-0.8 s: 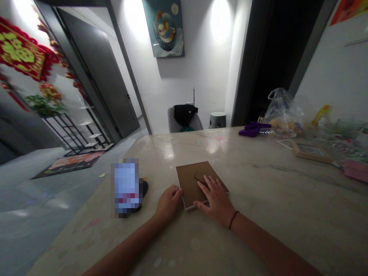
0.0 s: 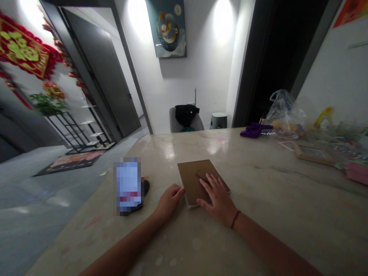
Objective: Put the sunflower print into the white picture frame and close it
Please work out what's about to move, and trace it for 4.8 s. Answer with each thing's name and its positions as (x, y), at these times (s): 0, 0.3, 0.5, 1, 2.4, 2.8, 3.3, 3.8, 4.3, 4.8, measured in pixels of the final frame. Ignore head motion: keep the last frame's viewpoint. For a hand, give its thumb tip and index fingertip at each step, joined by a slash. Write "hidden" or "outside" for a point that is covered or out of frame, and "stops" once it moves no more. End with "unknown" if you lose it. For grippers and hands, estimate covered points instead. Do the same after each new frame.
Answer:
white picture frame: (203, 183) (204, 184) (203, 185) (204, 185) (203, 186) (204, 183) (210, 178) (209, 179) (202, 188) (202, 184)
brown backing board with stand: (202, 181) (202, 182) (201, 182) (203, 183) (198, 185) (198, 181) (187, 179) (188, 177) (189, 175) (234, 169)
sunflower print: hidden hidden hidden hidden hidden hidden (214, 175) (211, 179) (207, 191) (202, 184)
left hand: (184, 187)/(186, 196) (186, 189)/(186, 191) (188, 193)/(182, 179) (189, 194)/(184, 183) (184, 185)/(179, 191) (181, 184)/(177, 189) (168, 178)/(169, 183) unknown
right hand: (198, 201)/(200, 180) (195, 206)/(199, 181) (194, 209)/(198, 182) (196, 208)/(198, 183) (203, 190)/(205, 175) (218, 177)/(217, 175) (226, 174)/(224, 171) (225, 174)/(223, 171) (210, 179)/(210, 182) (253, 168)/(250, 170)

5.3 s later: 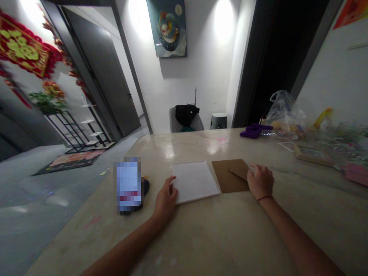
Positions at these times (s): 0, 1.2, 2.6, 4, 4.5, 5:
white picture frame: (195, 182) (195, 186) (198, 189) (195, 186) stops
sunflower print: (195, 181) (195, 184) (204, 180) (219, 168) (215, 163) (198, 181)
left hand: (176, 189)/(176, 178) (178, 182)/(182, 176) (185, 183)/(181, 180) (178, 187)/(175, 178) (181, 185)/(184, 181) (182, 182)/(184, 182)
right hand: (250, 172)/(247, 167) (196, 207)/(200, 181) (203, 189)/(200, 188) (228, 170)/(227, 176) (228, 168)/(228, 179) (212, 179)/(211, 177)

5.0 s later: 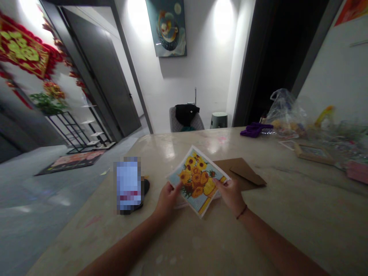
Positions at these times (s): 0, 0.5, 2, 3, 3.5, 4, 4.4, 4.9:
white picture frame: (194, 186) (194, 186) (200, 187) stops
brown backing board with stand: (238, 174) (238, 174) (238, 174) (246, 161) (211, 177) (199, 185) stops
left hand: (181, 181)/(183, 182) (179, 181)/(180, 181) (186, 195)/(186, 182) (185, 195)/(183, 182) (183, 193)/(182, 180) (182, 192)/(184, 181) (187, 196)/(185, 182) (194, 206)/(186, 183)
right hand: (211, 179)/(211, 177) (218, 177)/(218, 176) (209, 185)/(209, 173) (251, 165)/(249, 160) (220, 176)/(218, 171) (206, 187)/(204, 181) (206, 189)/(204, 182) (208, 196)/(206, 182)

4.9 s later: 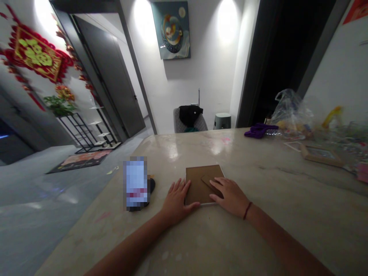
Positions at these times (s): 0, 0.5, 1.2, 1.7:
white picture frame: (206, 186) (203, 174) (201, 170) (203, 170)
brown backing board with stand: (206, 184) (203, 173) (201, 169) (203, 168)
left hand: (199, 204)/(190, 182) (189, 190)/(188, 190) (178, 183)/(174, 167) (188, 189)/(187, 182)
right hand: (212, 195)/(210, 181) (218, 189)/(215, 180) (236, 181)/(231, 162) (223, 177)/(221, 172)

